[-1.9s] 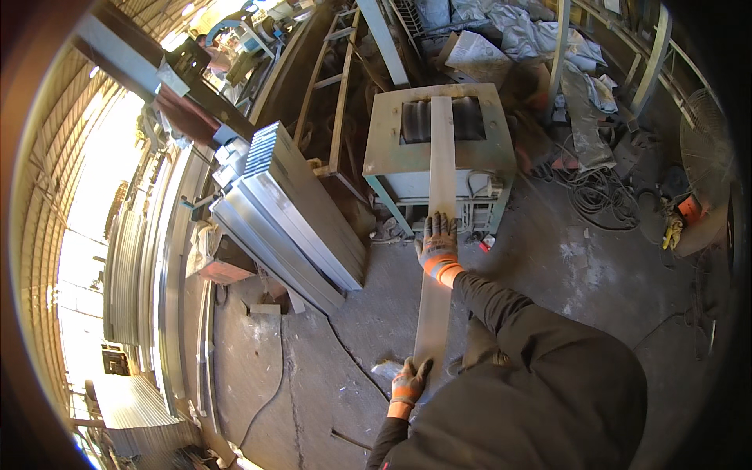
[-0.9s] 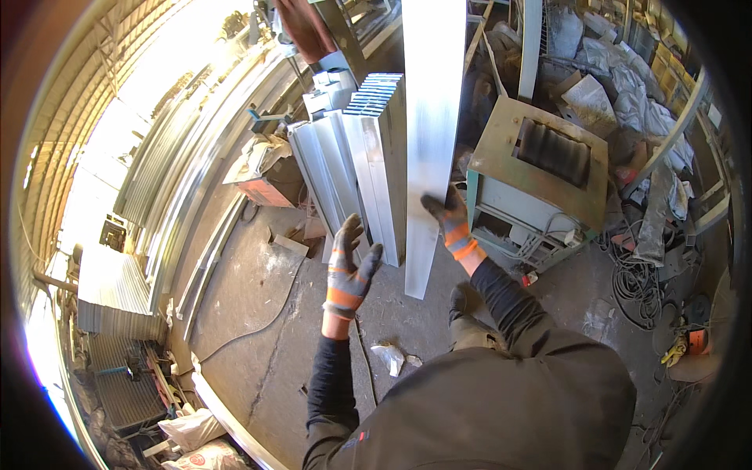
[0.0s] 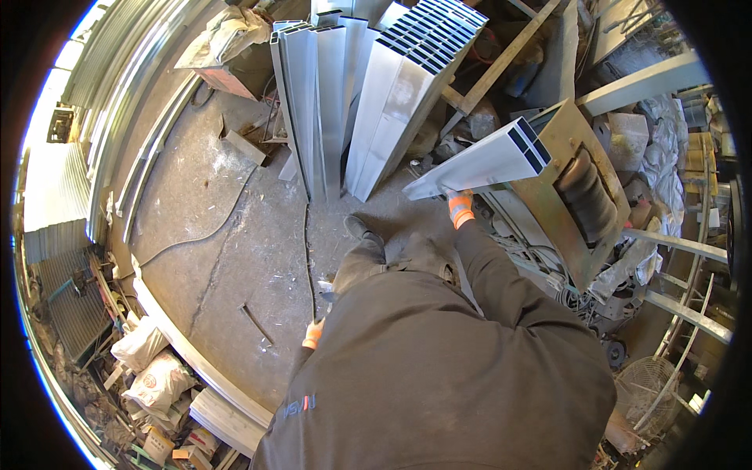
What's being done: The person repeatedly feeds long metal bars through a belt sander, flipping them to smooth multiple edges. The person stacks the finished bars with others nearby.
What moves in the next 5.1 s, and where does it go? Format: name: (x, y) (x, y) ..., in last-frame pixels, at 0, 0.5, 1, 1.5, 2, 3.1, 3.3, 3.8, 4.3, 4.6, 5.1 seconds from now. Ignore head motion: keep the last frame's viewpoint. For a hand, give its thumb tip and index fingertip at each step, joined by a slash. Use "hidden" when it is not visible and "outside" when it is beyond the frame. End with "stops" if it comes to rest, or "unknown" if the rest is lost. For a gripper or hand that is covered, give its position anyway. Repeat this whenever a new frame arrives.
pair of rectangular aluminum bars: (476, 168) (457, 111) (468, 92) (463, 84) (460, 92) (454, 104) stops
pair of rectangular aluminum bars: (331, 106) (331, 106) (331, 106) (331, 106) (331, 106) (336, 121) (335, 110) (337, 110) (299, 171) (246, 226) (276, 176)
left hand: (329, 316)/(325, 315) (301, 251)/(296, 253) (322, 245)/(315, 247) (321, 242)/(315, 244) (321, 223)/(307, 222) (329, 82)/(310, 67) (331, 58)/(320, 42) (335, 55)/(324, 41) (260, 180)/(214, 143) (174, 384)/(98, 315) (367, 330)/(309, 333)
right hand: (442, 184)/(455, 175) (428, 139)/(440, 132) (437, 126)/(446, 124) (433, 123)/(438, 123) (428, 155)/(429, 151) (448, 243)/(460, 239) (456, 221)/(463, 212) (458, 260)/(465, 258) (414, 211)/(421, 186) (316, 269)/(283, 200) (325, 367)/(330, 345)

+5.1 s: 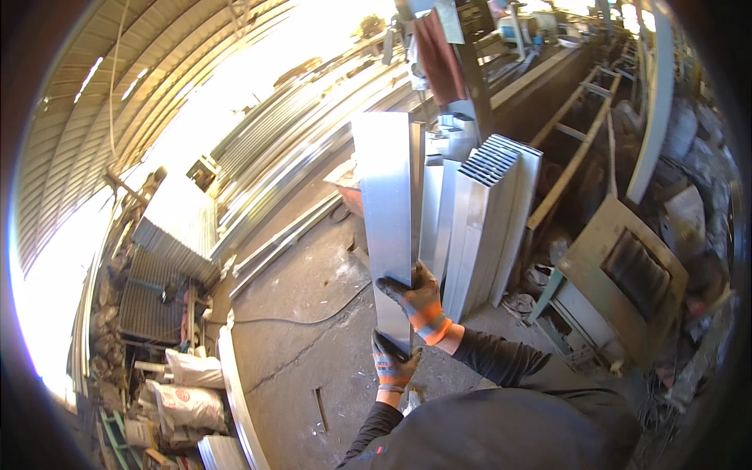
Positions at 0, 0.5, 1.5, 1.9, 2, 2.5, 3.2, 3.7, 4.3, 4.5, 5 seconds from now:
pair of rectangular aluminum bars: (390, 235) (466, 329) (572, 358) (580, 370) (572, 377) (566, 392) (619, 322) (628, 319) (564, 378) (550, 387) (603, 324)
left hand: (420, 348)/(378, 327) outside/(425, 424) outside/(488, 468) outside outside outside (575, 368)/(579, 386) (586, 357)/(588, 372) (471, 437)/(468, 451) (445, 448)/(448, 462) (534, 395)/(552, 389)
right hand: (383, 284)/(392, 270) (463, 378)/(468, 348) (623, 400)/(632, 368) (551, 453)/(597, 425) (495, 469)/(545, 451) (550, 433)/(572, 420) (649, 274)/(660, 259) (656, 266)/(665, 255) (578, 370)/(596, 357) (557, 387)/(578, 373) (623, 294)/(639, 285)

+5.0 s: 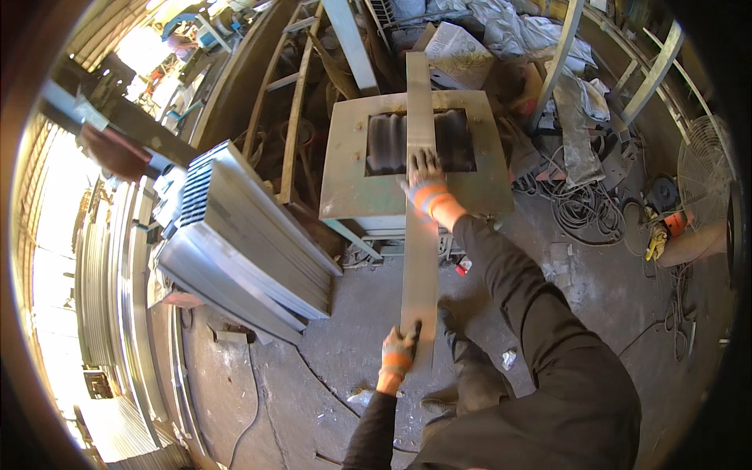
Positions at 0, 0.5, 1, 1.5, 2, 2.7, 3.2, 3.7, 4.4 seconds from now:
pair of rectangular aluminum bars: (422, 211) (434, 165) (431, 272) (426, 324) (421, 171) (425, 238) (421, 318) (428, 207) (434, 188)
left hand: (409, 338)/(419, 319) (437, 259)/(432, 261) (427, 398)/(418, 397) (422, 447)/(416, 437) (437, 283)/(417, 279) (435, 376)/(416, 375) (414, 454)/(400, 454) (420, 340)/(427, 330) (439, 304)/(424, 305)
right hand: (401, 178)/(413, 153) (414, 124)/(421, 109) (411, 264)/(421, 239) (407, 334)/(415, 305) (410, 125)/(415, 104) (415, 219)/(418, 190) (407, 332)/(417, 301) (415, 174)/(417, 152) (415, 156)/(420, 138)

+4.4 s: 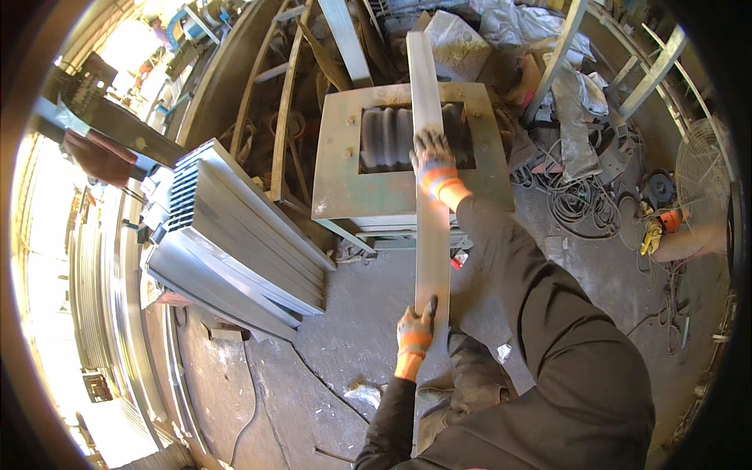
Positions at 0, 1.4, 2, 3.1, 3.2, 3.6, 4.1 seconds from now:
pair of rectangular aluminum bars: (432, 188) (396, 413) (394, 434) (396, 395) (411, 380) (432, 233) (426, 159)
left hand: (438, 308)/(422, 308) outside outside outside outside (427, 357)/(417, 360) (425, 255)/(422, 259)
right hand: (413, 153)/(417, 134) (406, 430)/(404, 421) (398, 422)/(393, 406) (380, 407)/(410, 370) (389, 388)/(429, 350) (410, 204)/(421, 178) (408, 116)/(414, 103)

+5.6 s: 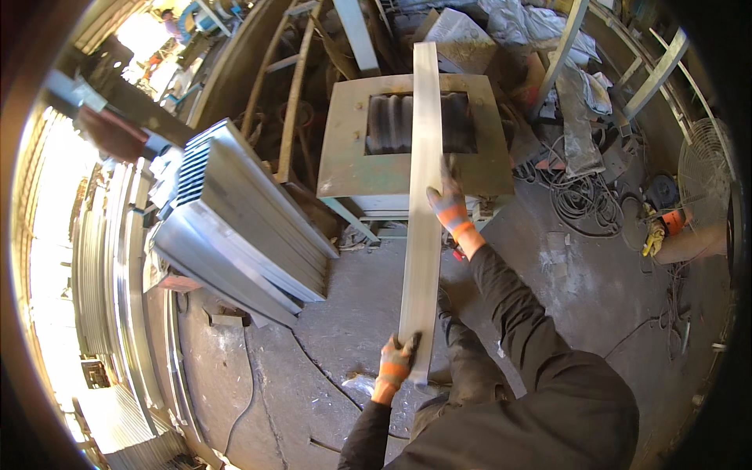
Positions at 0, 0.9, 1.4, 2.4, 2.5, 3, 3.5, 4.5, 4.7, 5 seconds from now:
pair of rectangular aluminum bars: (425, 211) (432, 199) (417, 336) (247, 407) (311, 432) (415, 287) (428, 167) (422, 312) (422, 304) (415, 213)
left hand: (417, 346)/(416, 331) (427, 322)/(417, 327) (403, 435)/(394, 432) outside outside (382, 433)/(365, 432) (414, 271)/(416, 285) (402, 418)/(400, 415) (411, 430)/(396, 421) (422, 357)/(398, 360)
right hand: (427, 187)/(438, 156) (411, 190)/(419, 167) (392, 342)/(403, 315) (231, 426)/(217, 366) (282, 395)/(281, 345) (397, 243)/(432, 217) (407, 103)/(417, 91) (405, 260)/(415, 236) (403, 263)/(414, 236) (404, 167)/(412, 137)

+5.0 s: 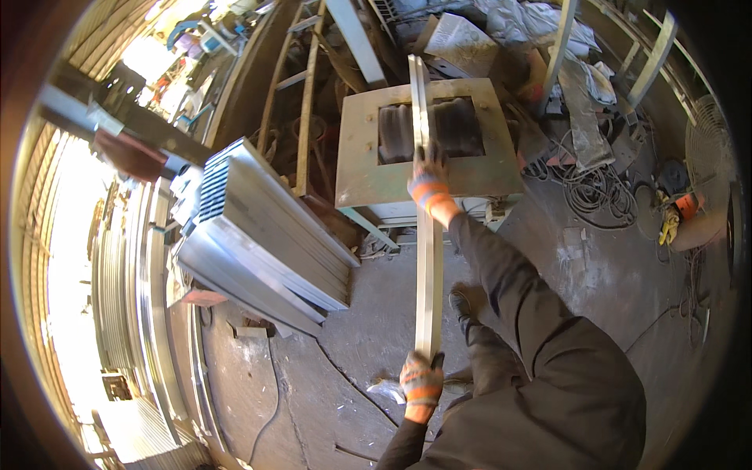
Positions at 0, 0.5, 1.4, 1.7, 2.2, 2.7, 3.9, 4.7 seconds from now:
pair of rectangular aluminum bars: (429, 217) (435, 157) (427, 298) (428, 243) (439, 169) (443, 255) (433, 155) (419, 360)
left hand: (442, 356)/(419, 359) (444, 274)/(426, 273) (420, 439)/(400, 425) (417, 370)/(415, 372) (440, 253)/(436, 265) (437, 371)/(431, 375) (446, 275)/(426, 271) (420, 468)/(402, 467)
right hand: (416, 174)/(422, 145) (425, 109)/(431, 89) (419, 278)/(431, 247) (430, 192)/(438, 167) (411, 117)/(419, 100) (424, 222)/(429, 194) (426, 116)/(428, 94) (412, 351)/(437, 324)

